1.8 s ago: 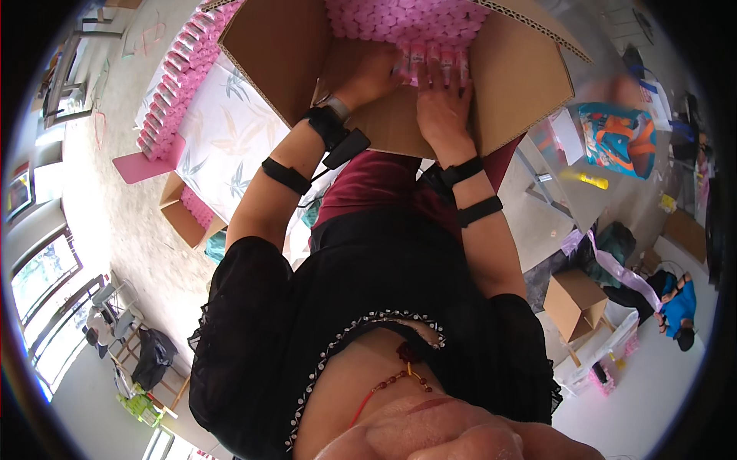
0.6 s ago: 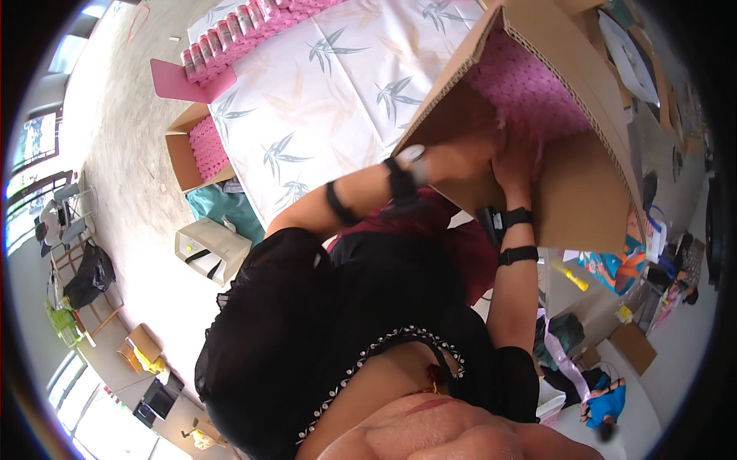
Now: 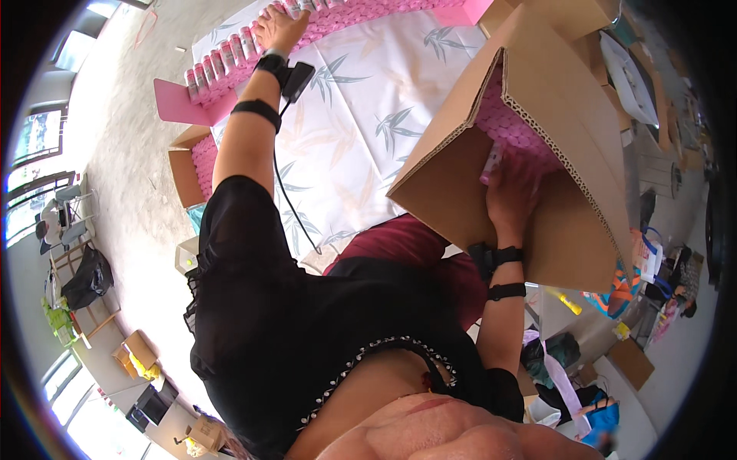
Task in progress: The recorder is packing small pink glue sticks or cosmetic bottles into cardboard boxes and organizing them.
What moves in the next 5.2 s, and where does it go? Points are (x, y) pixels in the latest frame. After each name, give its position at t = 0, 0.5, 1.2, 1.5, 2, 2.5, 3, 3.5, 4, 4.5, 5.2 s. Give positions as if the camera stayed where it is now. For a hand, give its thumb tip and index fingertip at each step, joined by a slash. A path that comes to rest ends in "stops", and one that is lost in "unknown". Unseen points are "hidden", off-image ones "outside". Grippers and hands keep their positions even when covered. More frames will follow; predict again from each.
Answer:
pink-capped glue stick: hidden hidden hidden (259, 0) (354, 147) (363, 158) (355, 200) (456, 139) (468, 139) (477, 145) hidden
pink-capped glue stick: hidden hidden hidden hidden (348, 136) (350, 155) (350, 155) (350, 155) (350, 155) (350, 155) hidden
pink-capped glue stick: hidden hidden hidden hidden (322, 136) (327, 152) (336, 164) stops
left hand: (303, 16)/(267, 8) (301, 11)/(276, 3) (292, 17)/(270, 1) (280, 22)/(257, 5) (331, 159)/(339, 121) (348, 173)/(340, 145) (345, 213)/(342, 198) (460, 153)/(467, 133) (466, 152)/(481, 137) (475, 165)/(479, 141) (454, 150)/(471, 137)
right hand: (495, 168)/(515, 151) (491, 169)/(505, 157) (489, 170)/(505, 160) (488, 166)/(509, 150) (488, 161)/(503, 144) (492, 160)/(506, 145) (490, 159)/(506, 143) (478, 141)/(495, 131) (481, 144)/(498, 133) (487, 159)/(500, 142) (472, 149)/(490, 134)

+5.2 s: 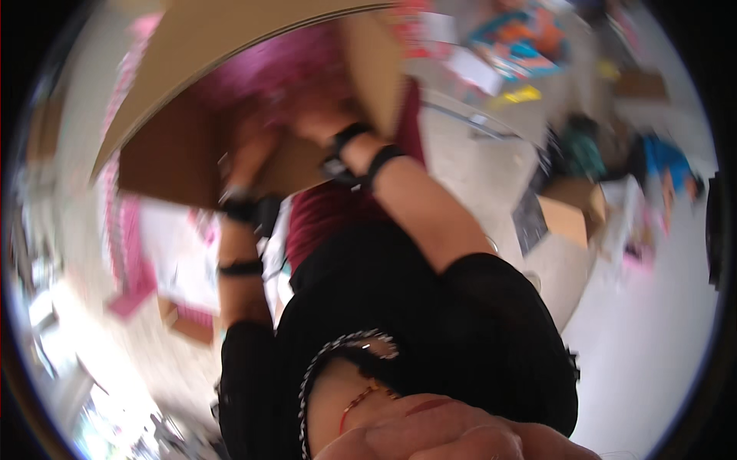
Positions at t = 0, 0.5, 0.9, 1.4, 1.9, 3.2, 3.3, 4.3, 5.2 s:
pink-capped glue stick: hidden hidden hidden hidden hidden (253, 172) (253, 152) (256, 109) (246, 121)
left hand: (261, 130)/(259, 108) (258, 126)/(260, 112) (254, 126)/(258, 112) (252, 119)/(252, 107) (234, 256)/(234, 228) (263, 206)/(256, 196) (264, 180)/(256, 174) (266, 115)/(259, 108) (210, 232)/(195, 230)
right hand: (262, 116)/(262, 90) (263, 117)/(264, 95) (257, 127)/(252, 103) (251, 128)/(249, 104) (257, 128)/(258, 117) (270, 114)/(262, 90) (268, 115)/(261, 90) (267, 110)/(258, 86) (261, 117)/(250, 99)

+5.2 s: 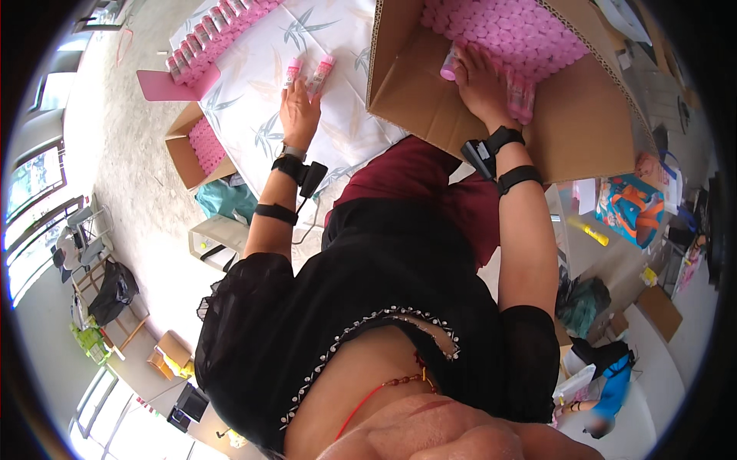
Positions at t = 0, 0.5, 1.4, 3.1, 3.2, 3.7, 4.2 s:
pink-capped glue stick: (319, 76) (396, 141) (441, 52) (447, 44) (447, 44) hidden hidden
left hand: (315, 93)/(306, 78) (375, 176)/(386, 141) (436, 69)/(449, 48) (457, 71)/(439, 53) (456, 71)/(440, 54) (456, 66)/(454, 48) (437, 95)/(447, 78)
right hand: (456, 66)/(459, 46) (459, 68)/(463, 47) (451, 66)/(457, 48) (491, 110)/(503, 91) (492, 108)/(502, 86) (470, 78)/(466, 54) (444, 64)/(443, 47)

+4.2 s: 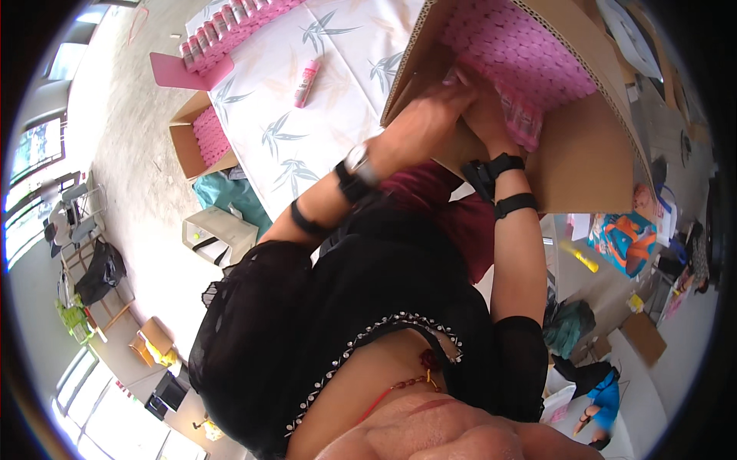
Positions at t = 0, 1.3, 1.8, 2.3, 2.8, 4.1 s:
pink-capped glue stick: hidden outside (290, 87) (287, 88) (292, 78) hidden
left hand: (448, 116)/(459, 99) outside (285, 94)/(277, 85) (286, 102)/(278, 93) (310, 98)/(287, 76) (444, 58)/(448, 40)
right hand: (456, 83)/(457, 66) (449, 96)/(454, 74) (453, 88)/(457, 72) (455, 89)/(460, 71) (453, 86)/(458, 69) (441, 81)/(445, 59)

